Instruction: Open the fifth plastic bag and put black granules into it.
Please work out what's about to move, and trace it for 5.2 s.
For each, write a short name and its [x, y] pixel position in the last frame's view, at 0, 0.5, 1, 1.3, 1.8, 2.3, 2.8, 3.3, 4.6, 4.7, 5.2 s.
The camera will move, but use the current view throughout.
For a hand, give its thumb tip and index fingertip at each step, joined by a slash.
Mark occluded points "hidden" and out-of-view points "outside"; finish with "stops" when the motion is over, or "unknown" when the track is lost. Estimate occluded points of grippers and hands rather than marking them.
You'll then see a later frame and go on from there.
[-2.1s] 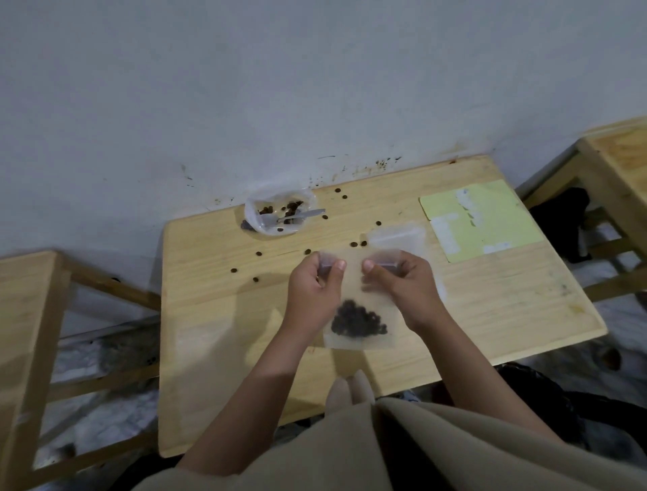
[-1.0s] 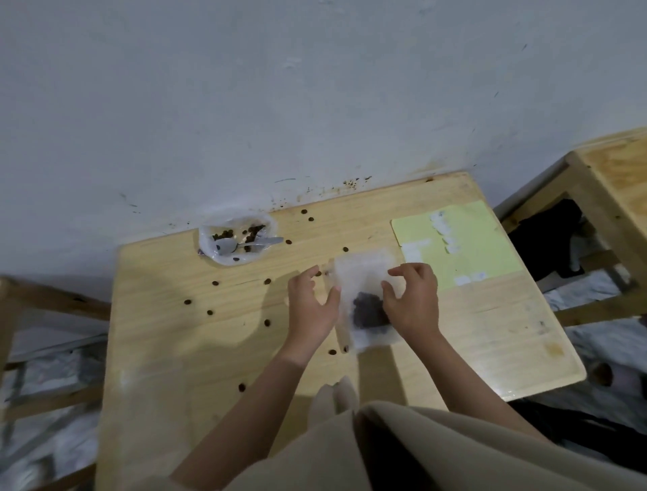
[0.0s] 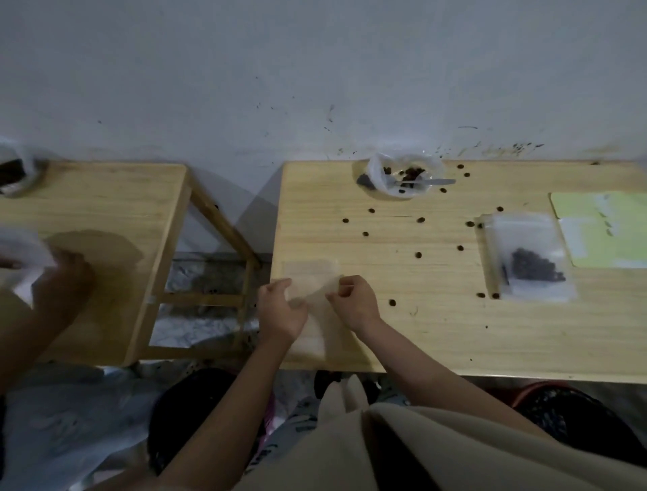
translucent zip pouch: [311, 304] [343, 274] [452, 213] [483, 210] [461, 220] [462, 226] [481, 191] [456, 192] [451, 194] [453, 190] [434, 204]
left hand: [305, 299]/[290, 281] [318, 258]/[329, 240] [436, 199]/[424, 202] [444, 202]/[450, 193] [437, 200]/[434, 194] [426, 225]/[439, 212] [469, 200]/[453, 179] [442, 233]/[389, 173] [457, 230]/[394, 165] [477, 232]/[428, 159] [446, 223]/[389, 175]
right hand: [329, 290]/[338, 285] [368, 246]/[367, 244] [435, 216]/[445, 222] [453, 214]/[463, 221] [450, 219]/[445, 215] [462, 211]/[449, 202] [456, 192]/[464, 183] [468, 196]/[481, 181] [452, 198]/[466, 187] [445, 203]/[453, 192] [457, 181]/[459, 189]

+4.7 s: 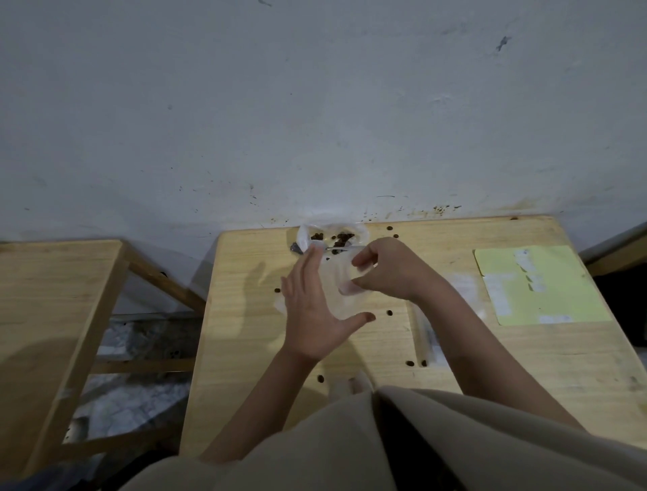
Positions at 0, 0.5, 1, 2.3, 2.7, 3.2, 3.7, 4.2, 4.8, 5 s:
translucent zip pouch: [334, 283] [325, 296] [321, 295] [332, 282] [326, 285] [326, 285] [328, 284] [338, 281] stops
metal spoon: [339, 248] [339, 248] [341, 242] [356, 254] [358, 250] [371, 245] [367, 232] [365, 220] [365, 239] [369, 241]
clear plastic supply bag with rolled rim: [331, 237] [331, 237] [331, 237] [332, 231] [332, 235] [329, 238] [330, 237] [341, 223] [338, 232] [337, 231]
left hand: [375, 314]/[323, 245] [350, 303]/[297, 255] [346, 277]/[311, 240] [355, 282]/[316, 227] [347, 282]/[311, 231] [347, 288]/[310, 239] [348, 281]/[307, 238] [361, 281]/[322, 232] [358, 271]/[320, 229] [356, 268]/[323, 232]
right hand: [344, 286]/[357, 271] [368, 254]/[373, 260] [353, 241]/[357, 239] [380, 253]/[372, 254] [386, 249]/[378, 249] [402, 236]/[392, 239] [391, 229]/[384, 229] [379, 232]/[377, 225] [395, 239]/[386, 244] [397, 242]/[383, 243]

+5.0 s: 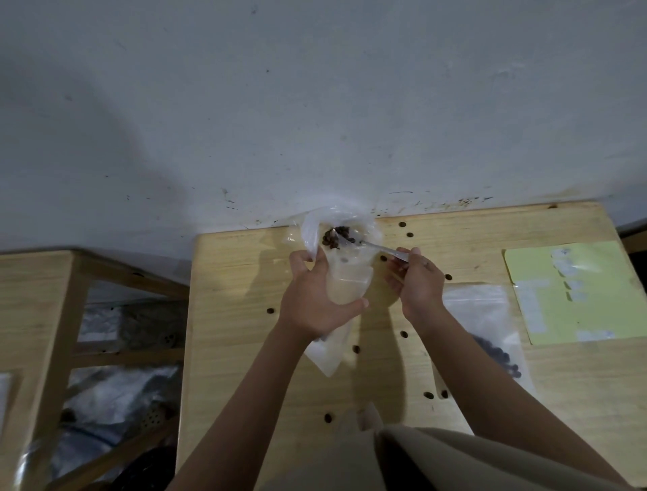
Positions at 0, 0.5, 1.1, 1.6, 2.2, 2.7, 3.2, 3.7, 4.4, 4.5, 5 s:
translucent zip pouch: [342, 309] [325, 310] [325, 312] [332, 310] [336, 317] [339, 313] [326, 315] [325, 317] [332, 317] [331, 317] [325, 312]
metal spoon: [379, 248] [394, 250] [397, 256] [402, 244] [383, 259] [383, 259] [399, 255] [401, 257] [389, 247] [385, 246] [388, 251]
clear plastic supply bag with rolled rim: [339, 233] [331, 237] [333, 245] [337, 240] [341, 239] [344, 238] [332, 238] [341, 245] [341, 243] [341, 242] [338, 237]
left hand: [367, 298]/[322, 244] [353, 296]/[303, 241] [350, 309]/[310, 250] [358, 304]/[315, 250] [364, 303]/[324, 253] [368, 302]/[329, 256] [356, 294]/[313, 251] [355, 310]/[318, 255] [359, 307]/[317, 252] [359, 305]/[316, 251] [354, 289]/[315, 247]
right hand: [414, 250]/[397, 251] [440, 251]/[421, 254] [441, 247]/[422, 255] [435, 239]/[421, 238] [416, 260]/[399, 262] [415, 265]/[400, 265] [441, 256]/[423, 259] [447, 248]/[428, 256] [414, 242]/[402, 244] [414, 243]/[397, 250] [425, 252]/[410, 255]

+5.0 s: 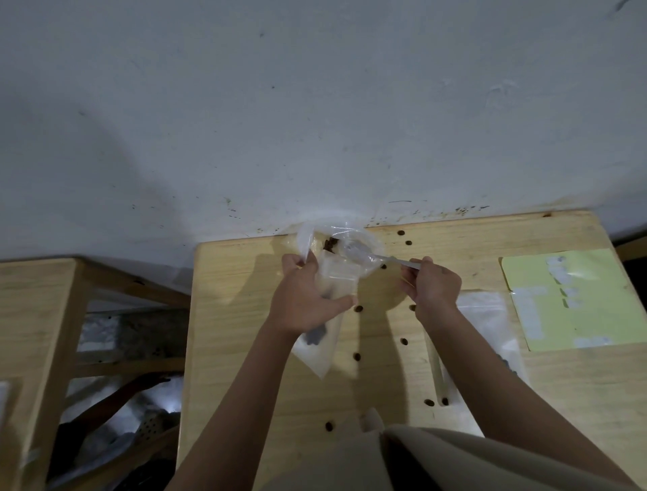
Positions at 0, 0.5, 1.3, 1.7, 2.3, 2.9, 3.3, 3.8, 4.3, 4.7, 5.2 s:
metal spoon: [387, 259] [404, 263] [391, 265] [381, 241] [367, 241] [376, 242] [372, 229] [378, 245] [377, 269] [370, 272] [368, 273]
clear plastic supply bag with rolled rim: [339, 245] [335, 249] [341, 251] [337, 247] [343, 245] [343, 247] [343, 245] [343, 255] [344, 257] [343, 255] [338, 246]
left hand: [355, 296]/[316, 255] [351, 301]/[311, 257] [354, 305]/[317, 260] [356, 298]/[322, 260] [359, 304]/[330, 269] [353, 302]/[320, 254] [350, 311]/[329, 253] [345, 317]/[320, 260] [348, 318]/[322, 263] [350, 314]/[339, 285] [347, 303]/[334, 276]
right hand: [424, 260]/[409, 262] [446, 262]/[429, 266] [433, 253]/[416, 260] [409, 243]/[398, 241] [380, 247]/[377, 245] [408, 226]/[395, 238] [400, 214]/[388, 224] [411, 227]/[395, 241] [409, 253]/[395, 264] [407, 270]/[387, 278] [392, 274]/[378, 279]

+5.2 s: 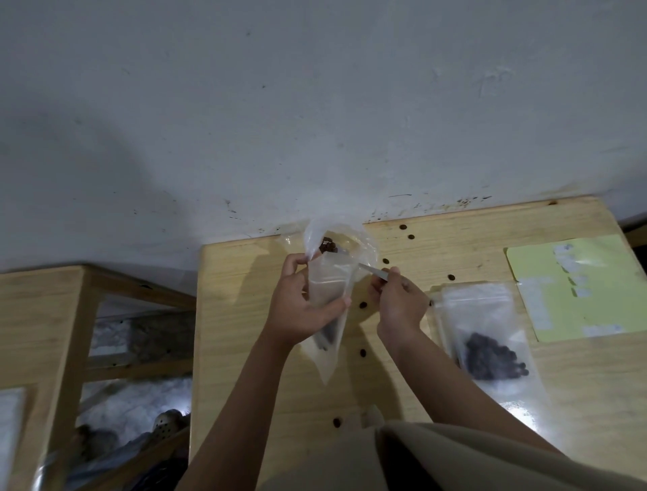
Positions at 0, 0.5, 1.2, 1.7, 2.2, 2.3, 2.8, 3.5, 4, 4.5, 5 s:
translucent zip pouch: [328, 312] [327, 311] [315, 328] [320, 323] [328, 313] [330, 316] [338, 331] [340, 322] [330, 322] [318, 320] [307, 320]
metal spoon: [370, 269] [364, 269] [386, 259] [384, 263] [392, 246] [385, 253] [380, 249] [385, 251] [369, 248] [362, 248] [370, 245]
clear plastic supply bag with rolled rim: [339, 243] [335, 242] [338, 254] [337, 249] [332, 242] [333, 244] [346, 252] [346, 250] [334, 245] [326, 246] [321, 246]
left hand: [349, 300]/[335, 274] [349, 297]/[332, 267] [345, 308]/[312, 255] [351, 302]/[315, 255] [354, 294]/[323, 261] [358, 297]/[327, 264] [367, 308]/[341, 277] [368, 300]/[338, 266] [357, 295]/[336, 272] [345, 293]/[321, 267] [335, 285]/[311, 257]
right hand: [394, 269]/[380, 274] [377, 268]/[366, 272] [429, 254]/[410, 263] [425, 248]/[408, 258] [422, 244]/[409, 244] [405, 249]/[397, 250] [402, 239]/[397, 267] [408, 245]/[399, 260] [399, 241]/[386, 251] [388, 245]/[382, 251] [406, 242]/[393, 246]

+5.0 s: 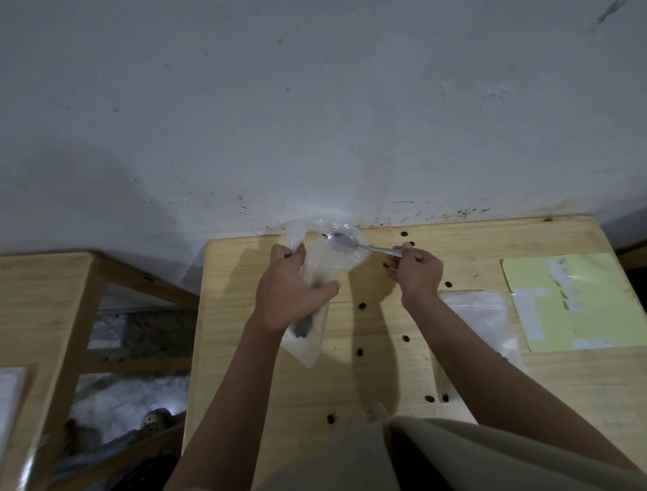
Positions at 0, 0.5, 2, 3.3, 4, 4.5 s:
translucent zip pouch: [308, 314] [325, 312] [296, 312] [319, 314] [330, 322] [331, 331]
metal spoon: [372, 248] [366, 248] [388, 262] [365, 267] [388, 266] [374, 264]
left hand: [338, 281]/[316, 254] [353, 288]/[333, 264] [323, 287]/[299, 258] [343, 306]/[292, 249] [354, 312]/[298, 257] [357, 319]/[300, 263]
right hand: [407, 247]/[394, 250] [395, 240]/[380, 255] [426, 261]/[412, 266] [398, 258]/[388, 259] [393, 293]/[389, 277] [384, 304]/[382, 282]

